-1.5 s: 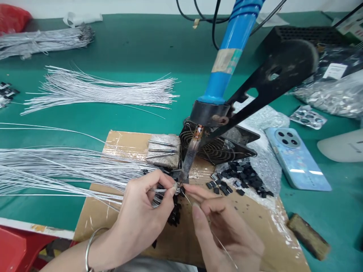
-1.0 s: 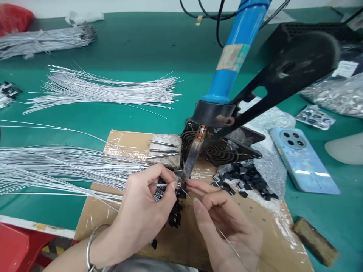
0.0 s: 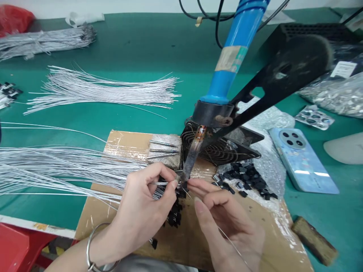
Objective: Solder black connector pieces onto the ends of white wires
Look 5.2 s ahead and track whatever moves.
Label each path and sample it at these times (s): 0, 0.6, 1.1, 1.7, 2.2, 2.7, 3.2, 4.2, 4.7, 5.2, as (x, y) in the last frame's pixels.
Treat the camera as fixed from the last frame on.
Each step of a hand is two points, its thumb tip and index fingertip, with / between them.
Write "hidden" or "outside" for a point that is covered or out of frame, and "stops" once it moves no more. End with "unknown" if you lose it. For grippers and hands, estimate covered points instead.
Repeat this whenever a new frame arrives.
thin silver solder wire: (222, 232) (222, 234) (220, 236) (220, 237) (218, 237) (217, 237) (217, 238) (215, 240) hidden hidden
right hand: (198, 196)/(201, 214) (196, 195)/(200, 214) (197, 197)/(198, 215) (194, 198)/(197, 214) (193, 199)/(196, 214) (192, 199)/(195, 213) (190, 201)/(193, 212) (187, 202)/(192, 210) unknown

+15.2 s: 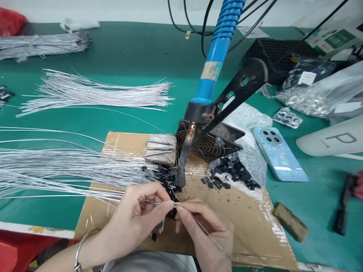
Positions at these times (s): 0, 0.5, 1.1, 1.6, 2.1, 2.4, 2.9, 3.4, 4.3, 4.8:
thin silver solder wire: (206, 232) (206, 227) (207, 224) (212, 226) (215, 224) (212, 232) (212, 229) (211, 229) (206, 224) (214, 222)
left hand: (175, 200)/(170, 216) (176, 200)/(169, 214) (174, 205)/(168, 220) (172, 202)/(167, 217) (171, 200)/(169, 213) (174, 199)/(170, 212) (175, 198)/(171, 211) (171, 194)/(170, 207) (170, 200)/(173, 210) (171, 203)/(172, 215)
right hand: (178, 207)/(176, 210) (182, 206)/(176, 203) (183, 207)/(177, 209) (184, 206)/(176, 208) (183, 203)/(177, 207) (184, 205)/(179, 205) (184, 202)/(179, 204) (185, 201)/(177, 197) (181, 203)/(177, 205) (183, 206)/(181, 212)

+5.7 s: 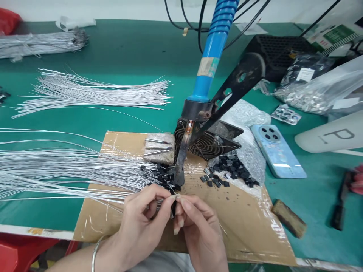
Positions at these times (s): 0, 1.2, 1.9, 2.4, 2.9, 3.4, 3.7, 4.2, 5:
thin silver solder wire: (213, 224) (235, 222) (223, 232) (225, 230) (219, 224) (215, 228) (213, 226) (203, 206) (216, 227)
small black connector: hidden (205, 185) (188, 194) (189, 196) (183, 201) (178, 201) (177, 201) (175, 192) (175, 184)
left hand: (169, 198)/(172, 210) (169, 195)/(169, 202) (167, 195)/(167, 201) (167, 195)/(167, 204) (174, 199)/(173, 207) (174, 199)/(173, 208) (173, 198)/(173, 207) (170, 192)/(170, 201) (171, 183)/(171, 192)
right hand: (183, 200)/(177, 203) (210, 185)/(209, 187) (191, 198)/(192, 195) (192, 197)/(194, 202) (186, 194)/(184, 197) (182, 196)/(179, 198) (187, 196)/(180, 197) (205, 201)/(202, 217) (194, 196)/(199, 216)

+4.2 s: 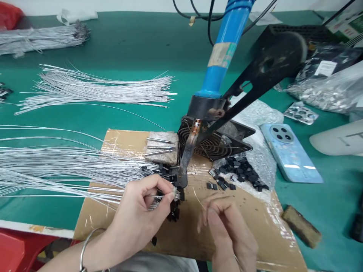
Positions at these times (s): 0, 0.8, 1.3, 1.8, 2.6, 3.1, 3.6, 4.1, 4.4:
thin silver solder wire: (208, 212) (222, 236) (221, 229) (221, 225) (222, 225) (221, 224) stops
small black connector: (177, 195) (177, 186) (178, 183) (178, 179) stops
left hand: (172, 195)/(171, 204) (173, 185)/(173, 194) (174, 182)/(173, 189) (174, 178)/(173, 185) stops
right hand: (209, 206)/(206, 222) (198, 201)/(203, 222) (197, 197)/(201, 217) (195, 192)/(200, 210) stops

